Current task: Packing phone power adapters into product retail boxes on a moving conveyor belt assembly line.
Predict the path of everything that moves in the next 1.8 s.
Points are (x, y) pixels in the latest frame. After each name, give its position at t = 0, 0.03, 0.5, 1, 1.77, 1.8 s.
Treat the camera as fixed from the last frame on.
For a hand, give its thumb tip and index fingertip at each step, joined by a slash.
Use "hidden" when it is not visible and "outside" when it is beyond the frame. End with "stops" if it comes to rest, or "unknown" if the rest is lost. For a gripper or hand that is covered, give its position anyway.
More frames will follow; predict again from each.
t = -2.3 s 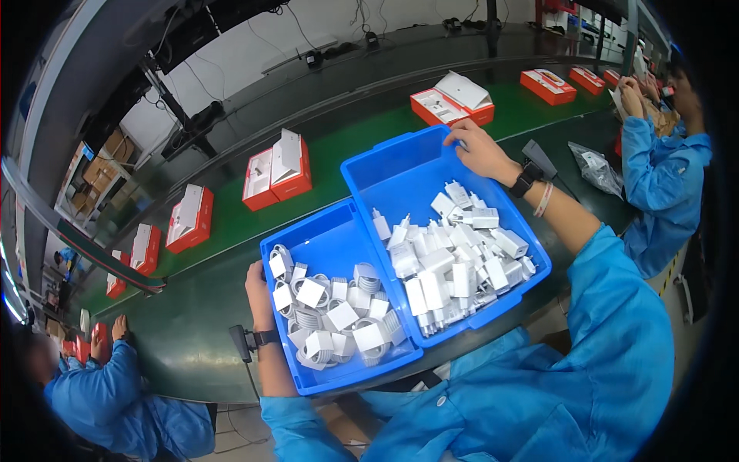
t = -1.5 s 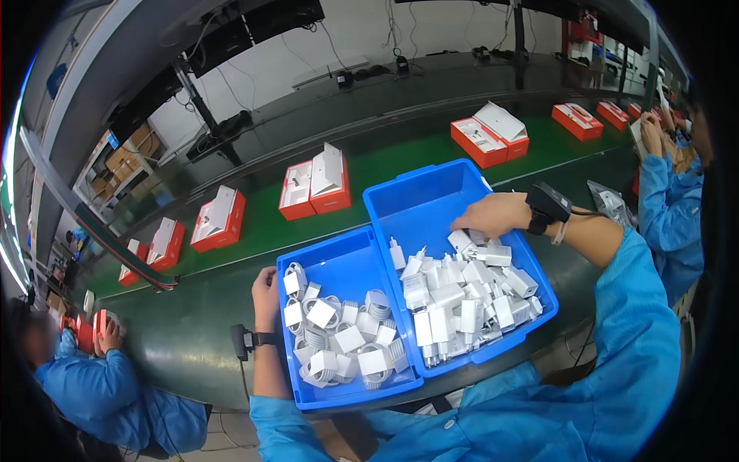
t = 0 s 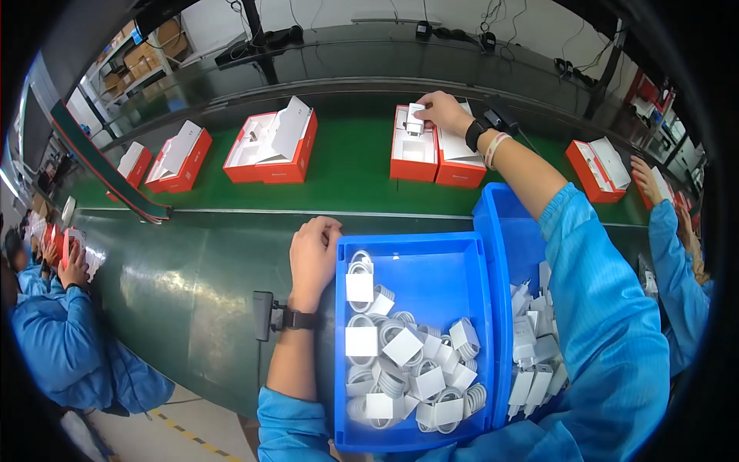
white power adapter: (415, 118) (415, 119) (423, 126) (445, 129) stops
coiled white cable: (464, 337) (464, 337) (464, 337) (464, 337) (466, 157) (466, 157)
right hand: (413, 116)/(415, 111) (415, 115)/(417, 112) (423, 126)/(424, 122) (438, 283)/(424, 269) (474, 173)/(465, 144) (472, 172)/(462, 143)

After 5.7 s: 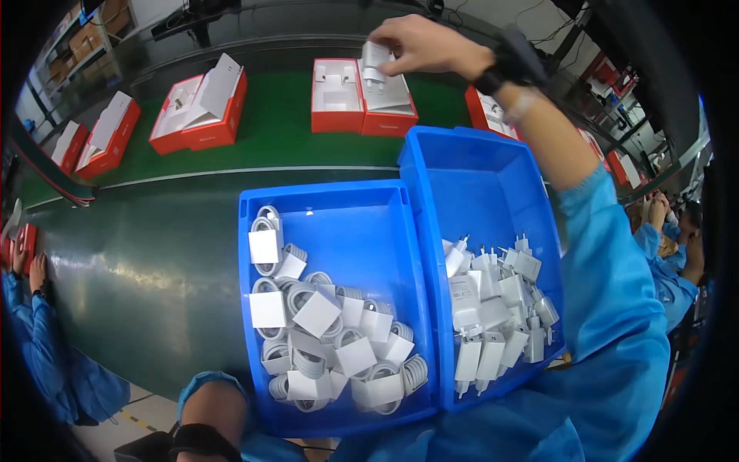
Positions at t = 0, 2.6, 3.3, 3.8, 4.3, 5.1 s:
white power adapter: (375, 60) (400, 72) hidden hidden hidden hidden
coiled white cable: (268, 219) (414, 97) (432, 96) hidden hidden hidden
white power adapter: (527, 266) (527, 266) (527, 266) (509, 229) (319, 24) (305, 69)
right hand: (384, 69)/(374, 41) (424, 105)/(417, 88) (461, 111)/(452, 96) (523, 248)/(506, 217) (330, 23)/(317, 2) (307, 68)/(298, 55)

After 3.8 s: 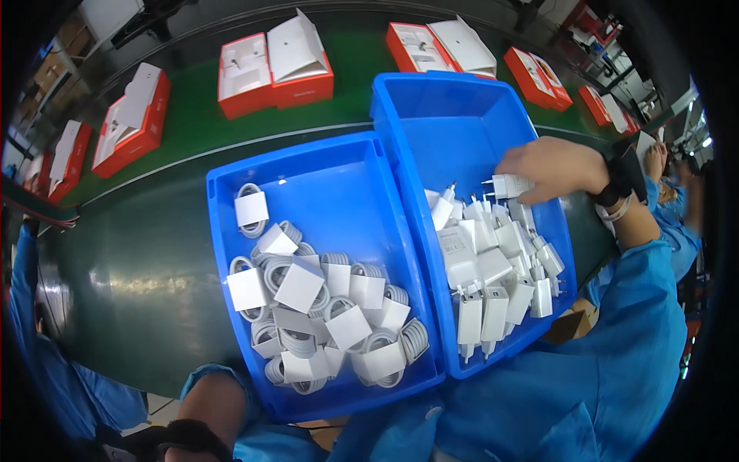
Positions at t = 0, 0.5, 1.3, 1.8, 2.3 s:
white power adapter: (510, 185) outside (287, 42) (288, 41) (316, 32)
right hand: (527, 206)/(507, 175) outside (291, 42)/(282, 31) (294, 47)/(291, 39) (333, 41)/(321, 32)

